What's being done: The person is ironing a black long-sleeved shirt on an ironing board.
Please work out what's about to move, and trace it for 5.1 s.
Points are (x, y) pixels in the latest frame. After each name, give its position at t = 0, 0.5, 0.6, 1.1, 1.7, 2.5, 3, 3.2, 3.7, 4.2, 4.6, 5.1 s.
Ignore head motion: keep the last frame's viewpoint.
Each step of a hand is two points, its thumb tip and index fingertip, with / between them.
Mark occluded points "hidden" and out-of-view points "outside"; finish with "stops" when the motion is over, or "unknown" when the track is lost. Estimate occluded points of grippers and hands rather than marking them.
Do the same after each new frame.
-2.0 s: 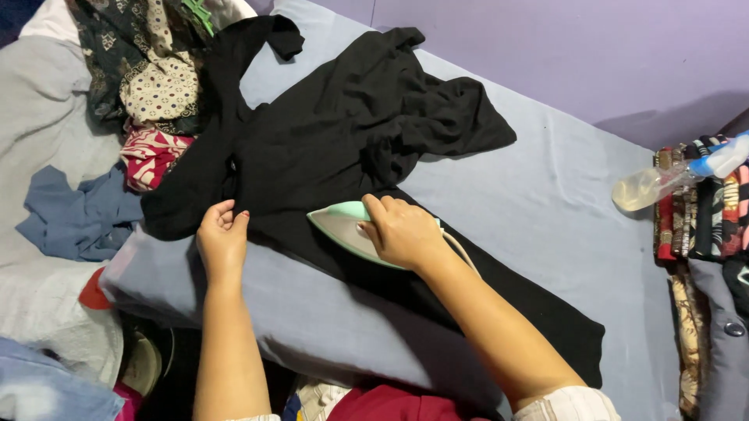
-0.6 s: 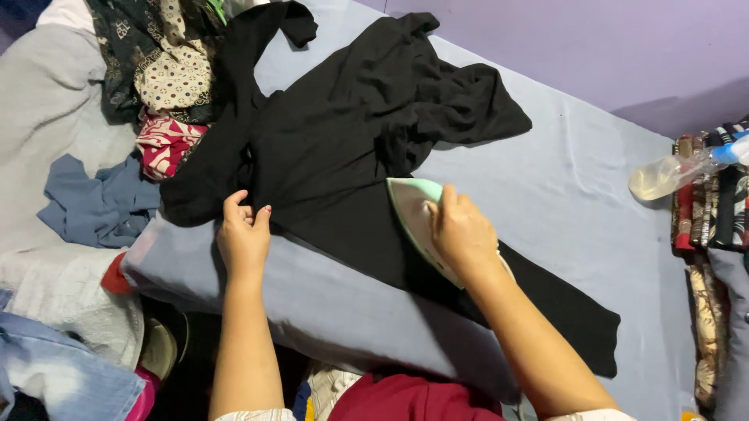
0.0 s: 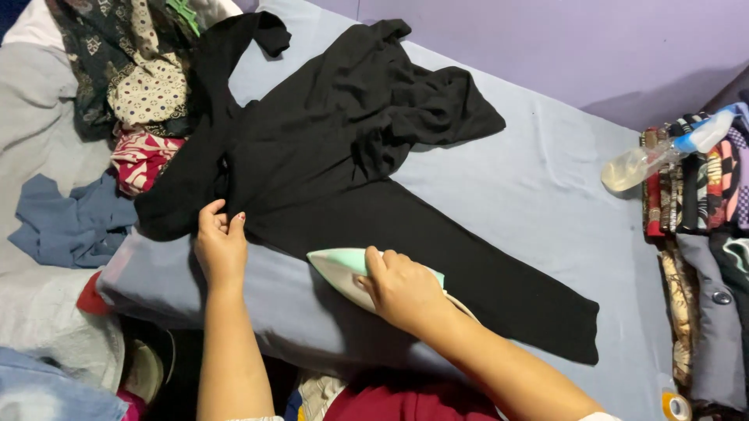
white and mint green iron: (360, 276) (426, 239) (418, 224) (517, 288) (550, 343) (588, 320) (595, 363) (591, 344) (558, 294) (564, 355) (635, 331) (526, 307)
left hand: (241, 214)/(223, 203) (251, 216)/(215, 204) (246, 218)/(216, 205) (248, 217)/(222, 205) (241, 218)/(219, 206) (238, 220)/(217, 210) (238, 222)/(217, 210) (238, 223)/(217, 211) (238, 222)/(218, 213) (236, 222)/(216, 211) (237, 219)/(216, 210) (235, 226)/(214, 217)
right hand: (363, 278)/(376, 255) (434, 227)/(449, 221) (427, 213)/(444, 210) (527, 280)/(541, 263) (555, 339)/(567, 322) (598, 317)/(612, 304) (602, 364)/(621, 355) (597, 339)/(619, 333) (565, 285)/(586, 282) (556, 358)/(581, 352) (645, 313)/(670, 324) (523, 303)/(547, 302)

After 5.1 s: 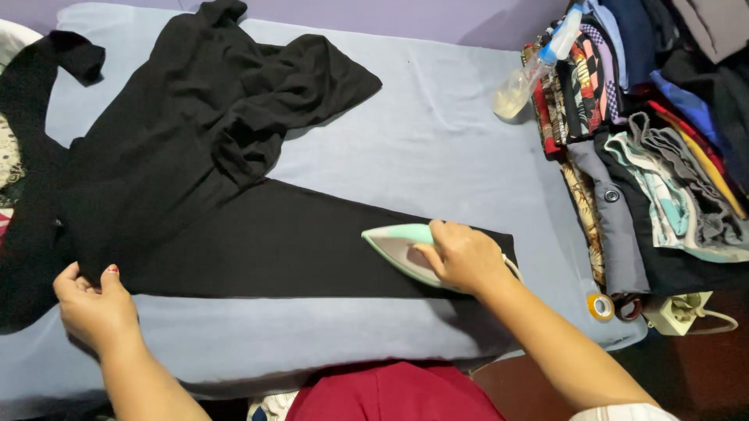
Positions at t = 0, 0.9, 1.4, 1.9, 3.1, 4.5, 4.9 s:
white and mint green iron: (412, 251) (565, 183) (562, 194) stops
black long-sleeved shirt: (193, 170) (193, 166) (191, 167) (197, 175) (239, 143) (213, 146) (213, 146)
left hand: (112, 273)/(80, 273) (103, 267)/(103, 277) outside/(15, 209) outside/(4, 148) (356, 193)/(331, 162) (364, 203)/(341, 165) (366, 201)/(346, 166)
right hand: (419, 247)/(440, 238) (584, 204)/(603, 194) (483, 288)/(480, 268) (533, 327)/(522, 325) (508, 270)/(522, 256) (356, 169)/(357, 168) (396, 161)/(395, 163)

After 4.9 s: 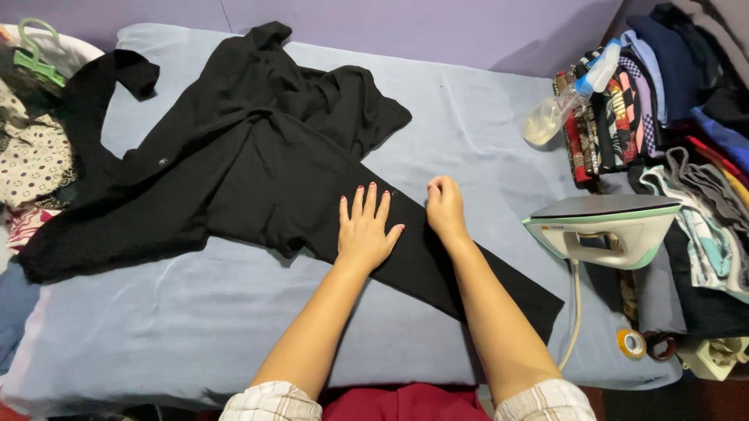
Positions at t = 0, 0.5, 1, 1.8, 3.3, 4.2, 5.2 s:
left hand: (402, 228)/(384, 193) (404, 227)/(395, 198) (386, 218)/(382, 186) (383, 217)/(381, 185) (381, 215)/(381, 189) (380, 215)/(380, 188) (409, 221)/(386, 187)
right hand: (433, 190)/(432, 191) (596, 365)/(600, 367) (419, 217)/(405, 202) (411, 210)/(398, 200) (410, 210)/(396, 194) (421, 206)/(413, 186) (479, 210)/(472, 212)

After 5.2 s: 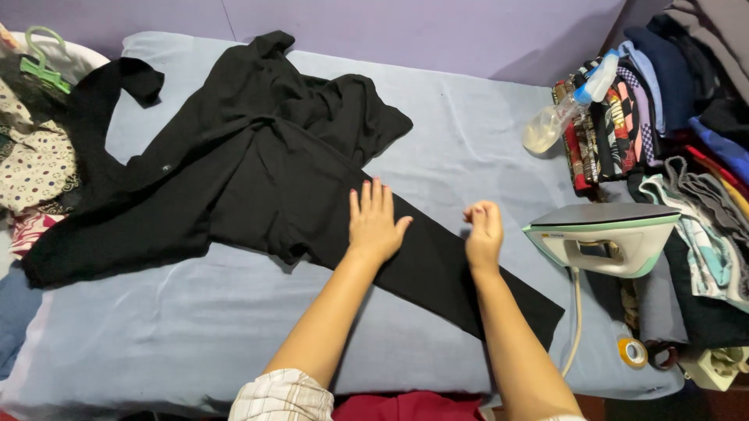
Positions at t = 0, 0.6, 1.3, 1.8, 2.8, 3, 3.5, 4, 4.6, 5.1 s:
white and mint green iron: (604, 239) (604, 239) (604, 239) (604, 239) (604, 239) (604, 239) (604, 239) (606, 238) (398, 289) (450, 280)
clear spray bottle with blue nozzle: (568, 108) (568, 108) (530, 120) (411, 262) (548, 179) (540, 117) (545, 106) stops
left hand: (411, 221)/(388, 187) (437, 255)/(416, 216) (385, 285)/(363, 246) (371, 293)/(372, 279) (364, 289)/(358, 271) (363, 288)/(357, 272) (363, 286)/(357, 268) (358, 289)/(349, 268) (339, 285)/(330, 266) (337, 284)/(330, 265)
right hand: (481, 210)/(473, 212) (539, 214)/(536, 205) (525, 113)/(551, 83) (390, 252)/(389, 232) (551, 168)/(572, 152) (541, 101)/(580, 82) (513, 194)/(523, 178) (594, 259)/(621, 252) (421, 274)/(425, 243) (466, 266)/(477, 237)

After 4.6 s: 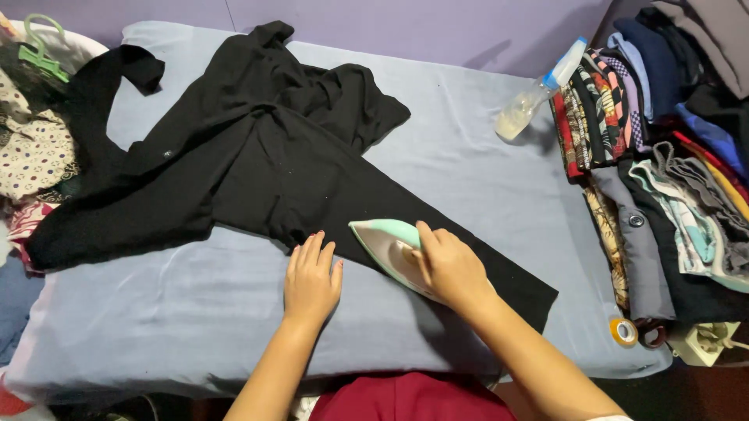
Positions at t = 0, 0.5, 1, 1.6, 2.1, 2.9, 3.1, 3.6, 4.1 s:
white and mint green iron: (398, 250) (446, 247) (461, 281) (526, 262) (560, 337) (585, 301) (603, 323) (569, 299) (522, 288)
left hand: (339, 262)/(330, 244) (337, 261)/(330, 243) (336, 260)/(329, 243) (373, 266)/(367, 248) (460, 313)/(476, 293) (517, 356)/(529, 326) (517, 364)/(528, 334) (508, 370)/(526, 333) (430, 254)/(415, 217)
right hand: (418, 249)/(422, 220) (460, 243)/(471, 215) (487, 283)/(485, 253) (543, 263)/(553, 237) (582, 342)/(590, 317) (599, 300)/(621, 283) (619, 325)/(640, 307) (580, 304)/(599, 277) (535, 293)/(536, 262)

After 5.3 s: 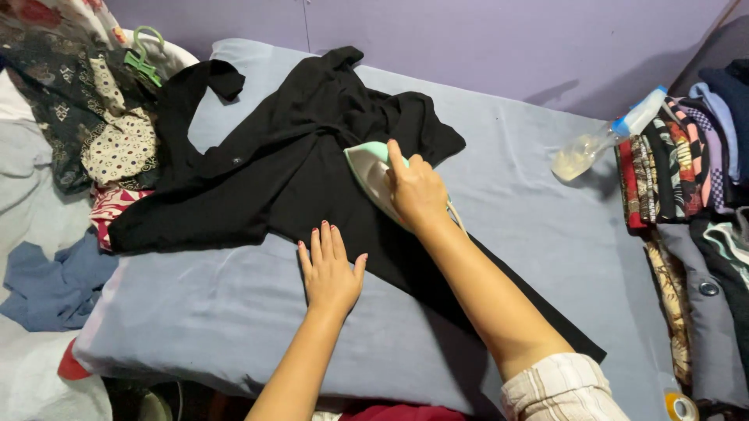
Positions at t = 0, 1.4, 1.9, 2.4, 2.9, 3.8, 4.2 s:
white and mint green iron: (374, 175) (511, 251) (439, 229) (501, 261) (447, 227) (497, 302) (456, 291)
left hand: (363, 256)/(330, 227) (336, 248)/(324, 236) (334, 247)/(320, 238) (335, 235)/(322, 233) (374, 159)/(371, 146) (398, 229)/(384, 195) (387, 218)/(383, 192)
right hand: (388, 176)/(390, 142) (526, 251)/(539, 219) (451, 224)/(462, 193) (517, 257)/(529, 226) (463, 231)/(471, 200) (516, 309)/(518, 278) (470, 294)/(475, 261)

